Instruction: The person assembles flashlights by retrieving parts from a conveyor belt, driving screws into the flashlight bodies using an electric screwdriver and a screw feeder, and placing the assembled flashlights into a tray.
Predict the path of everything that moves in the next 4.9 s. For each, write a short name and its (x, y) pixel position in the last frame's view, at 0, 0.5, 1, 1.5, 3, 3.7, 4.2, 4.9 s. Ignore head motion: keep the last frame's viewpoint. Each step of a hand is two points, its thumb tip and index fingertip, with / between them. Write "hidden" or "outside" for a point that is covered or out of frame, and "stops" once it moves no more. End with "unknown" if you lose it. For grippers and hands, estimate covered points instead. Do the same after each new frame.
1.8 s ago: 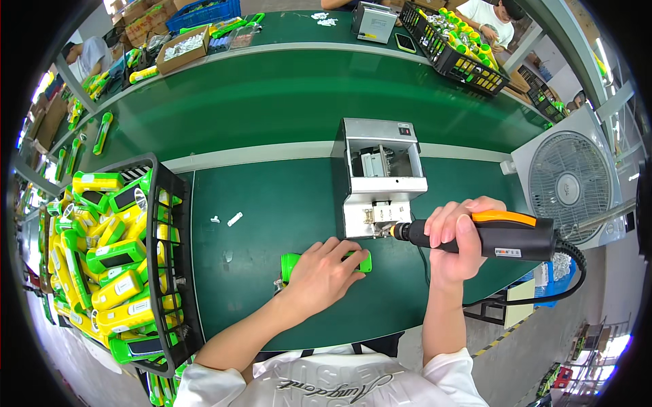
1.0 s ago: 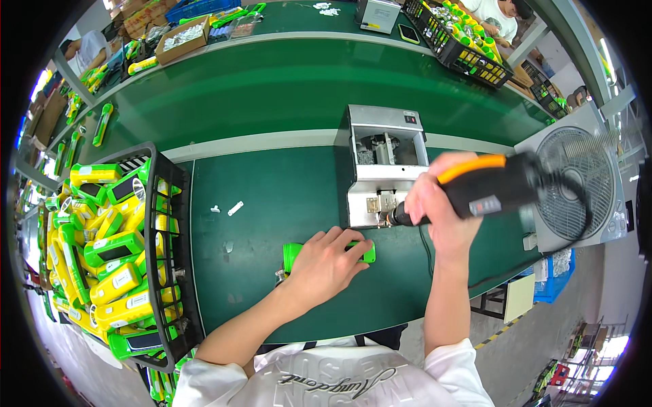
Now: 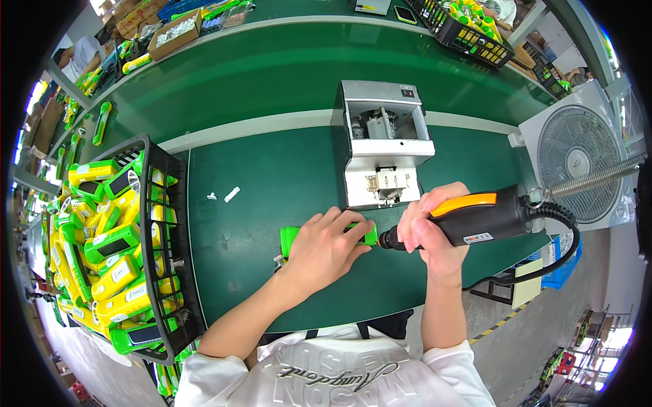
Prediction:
black and orange electric screwdriver: (464, 221) (447, 230) (446, 238) (491, 210) (436, 213) (442, 223) (426, 239) (430, 245)
green and yellow flashlight: (328, 237) (327, 237) (328, 238) (345, 237) (347, 229) stops
left hand: (365, 250)/(368, 227) (365, 249)/(366, 228) (365, 251)/(366, 228) (361, 259)/(368, 228) (333, 246)/(345, 227) stops
right hand: (414, 222)/(429, 205) (393, 230)/(411, 216) (400, 240)/(413, 223) (465, 193)/(483, 176) (378, 218)/(394, 196) (382, 224)/(402, 203) (363, 236)/(385, 218) (373, 246)/(388, 224)

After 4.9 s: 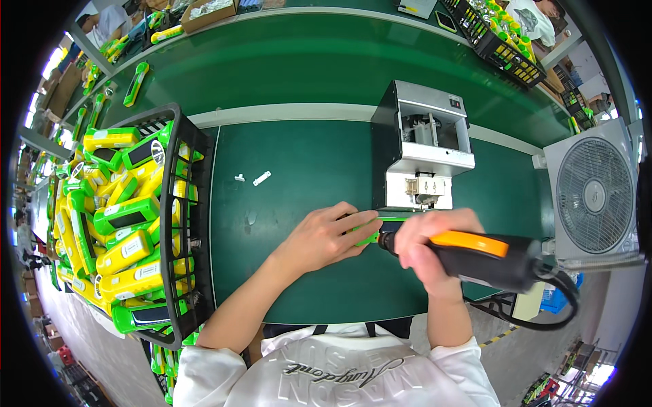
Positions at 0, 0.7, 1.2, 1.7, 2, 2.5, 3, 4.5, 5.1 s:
black and orange electric screwdriver: (467, 254) (520, 228) (506, 142) (487, 196) (479, 195) (458, 207) (443, 200) (484, 256) (500, 259)
green and yellow flashlight: (375, 229) (388, 233) (392, 234) (392, 234) (391, 234) (389, 235) (385, 230) (222, 403) hidden
left hand: (360, 246)/(377, 223) (356, 249)/(367, 233) (364, 248)/(381, 235) (367, 248)/(385, 236) (367, 248)/(384, 237) (366, 246)/(383, 236) (369, 244)/(387, 230) outside outside
right hand: (411, 249)/(431, 229) (503, 205)/(519, 193) (465, 139)/(471, 123) (436, 192)/(448, 174) (427, 192)/(441, 175) (403, 205)/(419, 195) (399, 199)/(417, 182) (474, 248)/(476, 234) (487, 252)/(496, 234)

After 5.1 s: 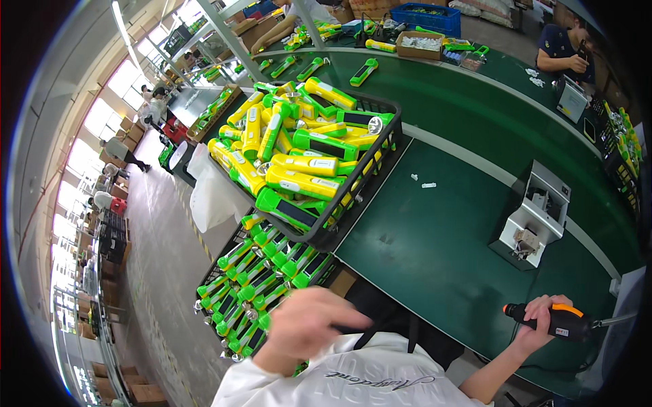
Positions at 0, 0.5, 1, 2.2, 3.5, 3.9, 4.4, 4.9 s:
black and orange electric screwdriver: (550, 319) (557, 324) (556, 325) (555, 329) (556, 325) (564, 322) stops
green and yellow flashlight: (331, 95) (331, 95) (326, 97) (435, 200) (436, 229) (434, 232) (402, 219) (407, 216)
green and yellow flashlight: (364, 71) (364, 71) (364, 71) (364, 71) (364, 71) (364, 71) (364, 71) (383, 68)
left hand: (344, 330)/(332, 319) (493, 350)/(513, 398) (323, 104)/(338, 84) (427, 206)/(464, 196) (450, 244)/(461, 225) (450, 246)/(462, 228) (423, 224)/(423, 200) (396, 79)/(387, 70)
right hand: (544, 307)/(555, 298) (551, 313)/(561, 306) (550, 312)/(559, 307) (544, 308)/(559, 302) (542, 304)/(555, 300) (559, 308)/(569, 302) (565, 310)/(573, 306) (565, 311)/(573, 310)

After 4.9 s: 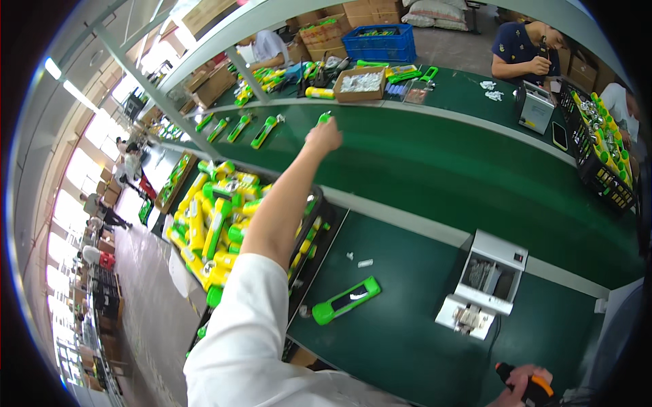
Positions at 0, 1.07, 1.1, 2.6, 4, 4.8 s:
black and orange electric screwdriver: (527, 386) (544, 371) (542, 369) (525, 333) (488, 374) (501, 379)
green and yellow flashlight: (322, 128) (343, 206) (347, 239) (413, 343) (413, 342) (413, 336)
left hand: (340, 135)/(330, 125) (332, 181)/(320, 163) (342, 216)/(331, 195) (428, 361)/(442, 348) (429, 362)/(443, 346) (432, 352)/(444, 338)
right hand: (526, 377)/(537, 373) (536, 357)/(550, 346) (533, 353)/(546, 344) (501, 320)/(511, 308) (461, 356)/(477, 355) (496, 357)/(516, 353)

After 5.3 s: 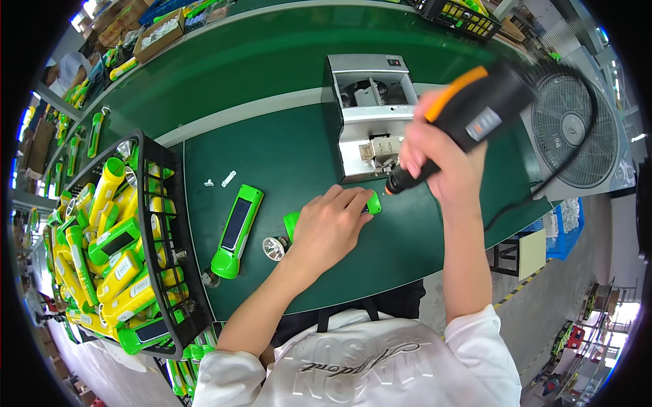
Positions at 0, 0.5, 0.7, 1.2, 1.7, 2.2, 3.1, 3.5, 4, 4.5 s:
black and orange electric screwdriver: (464, 120) (471, 167) (465, 169) (443, 180) (502, 180) (487, 165) (454, 169) (443, 182) (436, 192) (480, 197)
green and yellow flashlight: (333, 215) (331, 214) (331, 214) (330, 215) (338, 213) (359, 210) (371, 207) stops
left hand: (368, 217)/(368, 196) (366, 217)/(368, 196) (367, 217)/(368, 197) (365, 219)/(366, 198) (372, 220)/(377, 195) (342, 235)/(348, 203) (351, 224)/(357, 206) stops
right hand: (413, 124)/(418, 107) (428, 165)/(435, 147) (423, 167)/(430, 150) (391, 182)/(402, 181) (470, 166)/(480, 148) (444, 144)/(460, 130) (401, 175)/(411, 154) (387, 188)/(398, 170) (375, 202)/(392, 185) (441, 192)/(456, 163)

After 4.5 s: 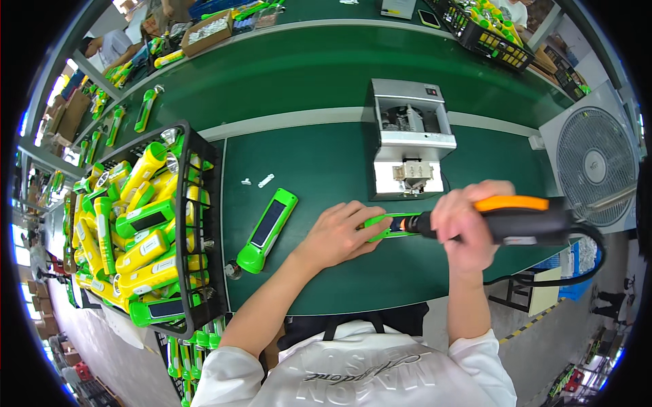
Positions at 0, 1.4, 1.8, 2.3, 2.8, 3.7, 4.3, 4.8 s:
black and orange electric screwdriver: (494, 222) (460, 157) (460, 163) (401, 148) (393, 162) (526, 231) (515, 238) (502, 218)
green and yellow flashlight: (397, 225) (398, 225) (403, 224) (392, 220) (392, 217) (400, 225) (347, 265) (312, 331)
left hand: (376, 241)/(386, 222) (376, 238)/(389, 226) (378, 240)/(394, 227) (364, 237)/(378, 222) (368, 236)/(377, 219) (374, 239)/(388, 226) (340, 288)/(341, 272) (307, 348)/(306, 340)
right hand: (461, 214)/(476, 190) (412, 162)/(421, 150) (408, 165)/(416, 154) (376, 176)/(381, 165) (370, 186)/(375, 173) (503, 222)/(514, 211) (504, 230)/(510, 217) (493, 204)/(494, 195)

